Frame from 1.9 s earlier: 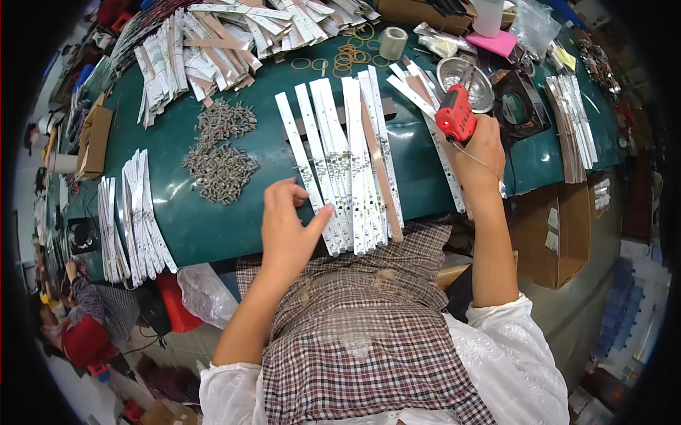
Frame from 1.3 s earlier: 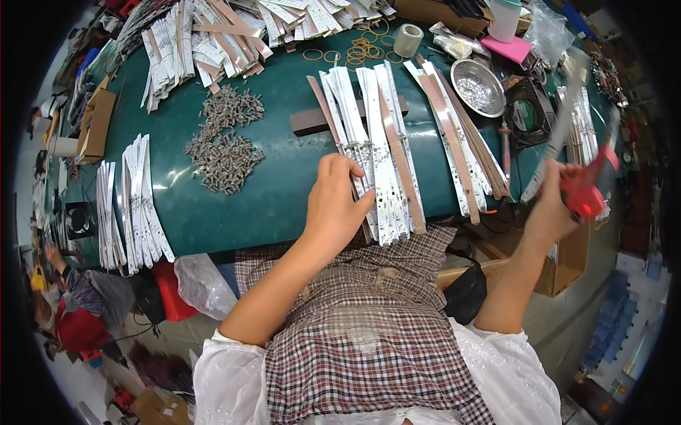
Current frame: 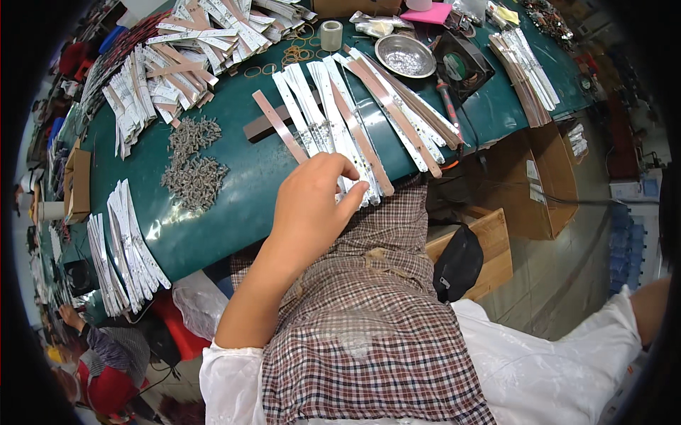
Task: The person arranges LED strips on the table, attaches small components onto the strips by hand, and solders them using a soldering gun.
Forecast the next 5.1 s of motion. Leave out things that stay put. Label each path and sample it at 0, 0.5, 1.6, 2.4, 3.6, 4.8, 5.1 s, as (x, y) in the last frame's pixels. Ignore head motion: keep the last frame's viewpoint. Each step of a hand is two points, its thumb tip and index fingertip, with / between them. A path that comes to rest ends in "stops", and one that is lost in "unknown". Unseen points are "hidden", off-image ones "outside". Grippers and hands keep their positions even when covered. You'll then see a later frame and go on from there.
red soldering gun: hidden hidden (510, 142) (500, 131) (490, 129) (499, 133) (506, 137)
white LED strip: (626, 182) (641, 218) (456, 135) (447, 130) (436, 132) (445, 133) (451, 130)
copper-backed LED strip: (296, 149) (297, 153) (298, 160) (297, 158) (293, 156) (349, 136) (342, 120)
bunch of white LED strips: (335, 136) (335, 136) (335, 136) (335, 136) (315, 149) (363, 129) (356, 120)
left hand: (357, 185)/(345, 176) (298, 162)/(276, 161) (289, 82)/(265, 87) (272, 79)/(279, 85) (290, 78)/(270, 86) (339, 54)/(311, 51) (315, 65)/(294, 60)

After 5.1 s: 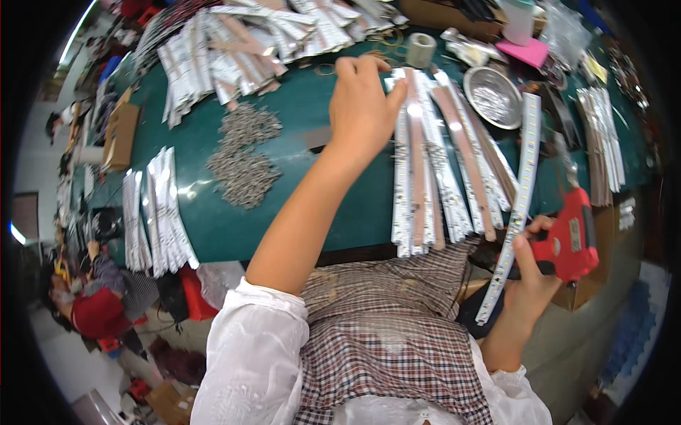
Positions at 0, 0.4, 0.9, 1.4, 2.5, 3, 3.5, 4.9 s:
red soldering gun: (569, 236) (542, 234) (496, 246) (468, 245) (440, 215) (443, 219) (443, 228) (464, 250)
white LED strip: (521, 207) (478, 204) (428, 216) (404, 218) (373, 202) (374, 205) (375, 205) (371, 176)
bunch of white LED strips: (431, 165) (416, 164) stops
left hand: (401, 84)/(378, 71) (253, 177)/(248, 168) (304, 202)/(289, 168) (283, 185)/(278, 160) (358, 217)/(359, 208) (361, 216)/(366, 209) (366, 213)/(363, 206) (357, 172)/(355, 162)
right hand: (516, 240)/(544, 221) (477, 244)/(510, 219) (429, 257)/(461, 233) (407, 260)/(437, 234) (383, 237)/(406, 212) (384, 241)/(407, 213) (382, 244)/(403, 217) (423, 272)/(435, 243)

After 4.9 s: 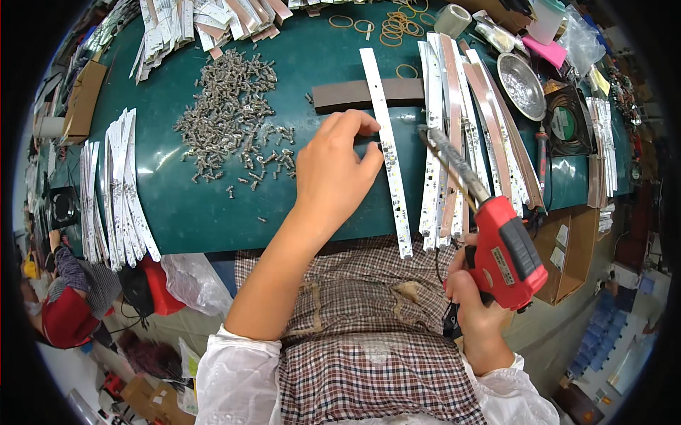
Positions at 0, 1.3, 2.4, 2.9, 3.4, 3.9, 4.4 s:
red soldering gun: (502, 246) (470, 233) (498, 239) (560, 165) (505, 122) (522, 125) (633, 245)
white LED strip: (388, 151) (388, 151) (389, 149) (389, 150) (398, 132) stops
left hand: (370, 144)/(368, 131) (372, 147)/(378, 133) (375, 147)/(381, 133) (386, 165)/(380, 132) (402, 146)/(393, 111) (292, 99)/(291, 95) (278, 133)/(276, 129)
right hand: (454, 271)/(468, 237) (432, 254)/(435, 247) (452, 255)/(455, 254) (531, 178)/(562, 165) (499, 150)/(521, 132) (514, 152)/(534, 129) (602, 209)/(611, 209)

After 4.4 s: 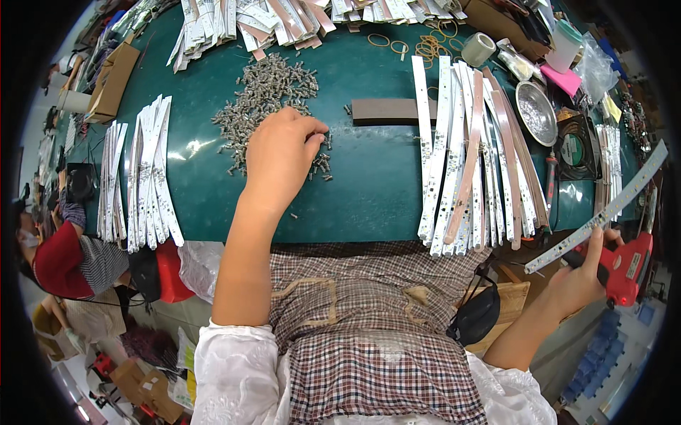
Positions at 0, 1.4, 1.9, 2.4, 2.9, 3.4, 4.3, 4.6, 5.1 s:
red soldering gun: (628, 263) (579, 268) (566, 251) (553, 238) (528, 221) (525, 224) (522, 229) (522, 224) (519, 217)
white LED strip: (606, 216) (549, 201) (515, 180) (490, 168) (458, 178) (454, 184) (448, 198) (447, 194) (443, 190)
left hand: (317, 137)/(316, 133) (311, 126)/(299, 125) (388, 166)/(392, 147) (433, 199)/(437, 191) (437, 202)/(439, 192) (436, 201)/(437, 202) (437, 200)/(429, 197) (435, 195)/(432, 198) (435, 194)/(434, 192)
right hand: (600, 230)/(609, 230) (522, 257)/(556, 239) (501, 233)/(529, 219) (485, 220)/(512, 205) (464, 224)/(488, 204) (460, 229)/(484, 207) (451, 229)/(482, 208) (452, 230)/(479, 207) (449, 226)/(474, 204)

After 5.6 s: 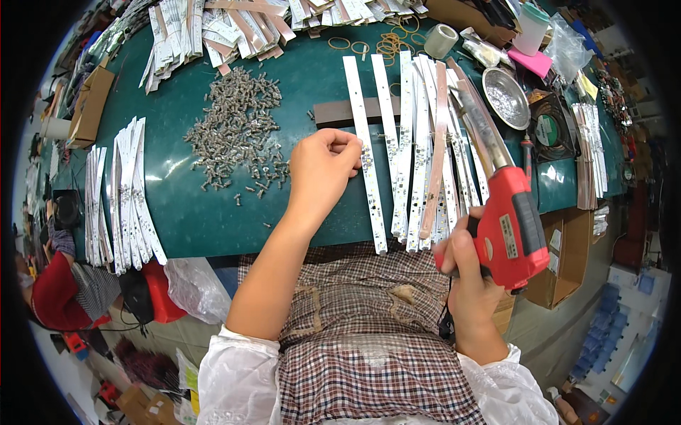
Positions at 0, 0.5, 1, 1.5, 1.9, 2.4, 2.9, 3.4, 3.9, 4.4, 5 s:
red soldering gun: (509, 226) (457, 233) (447, 225) (444, 224) (466, 233) (545, 170) (504, 142) (568, 167) (597, 212) (533, 234) (499, 224)
white LED strip: hidden hidden hidden hidden hidden hidden hidden (530, 152) (549, 174) (438, 183) (408, 185)
right hand: (459, 233)/(470, 209) (421, 254)/(429, 239) (410, 246)/(416, 240) (406, 243)/(414, 236) (426, 249)/(432, 246) (517, 182)/(543, 170) (501, 168)/(516, 149) (529, 174)/(546, 158) (544, 195)/(566, 183) (446, 247)/(479, 209) (417, 239)/(449, 203)

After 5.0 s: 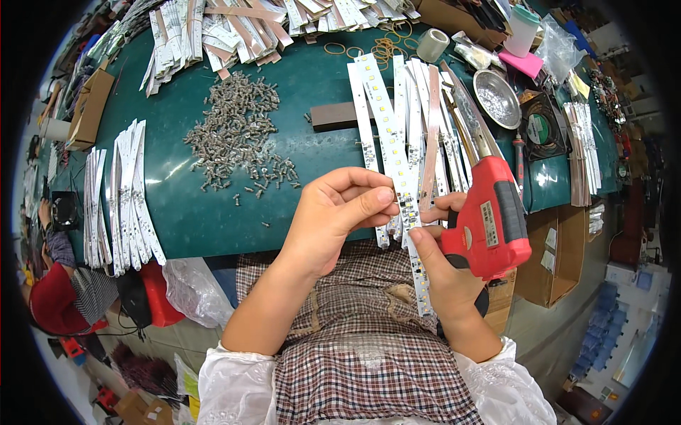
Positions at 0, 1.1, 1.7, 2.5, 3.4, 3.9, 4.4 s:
red soldering gun: (491, 218) (466, 230) (473, 239) (429, 235) (429, 234) (490, 229) (492, 133)
white LED strip: (401, 183) (388, 182) (351, 164) (352, 165) (352, 164) (349, 165) (353, 159)
left hand: (383, 190)/(385, 181) (382, 193)/(383, 185) (336, 158)/(331, 149) (335, 163)/(341, 147) (334, 164)/(341, 148) (335, 163)/(338, 149) (348, 165)/(344, 144)
right hand: (411, 235)/(442, 199) (400, 235)/(425, 203) (425, 253)/(436, 230) (396, 255)/(404, 246) (394, 254)/(402, 242) (446, 240)/(451, 225) (489, 158)/(509, 139)

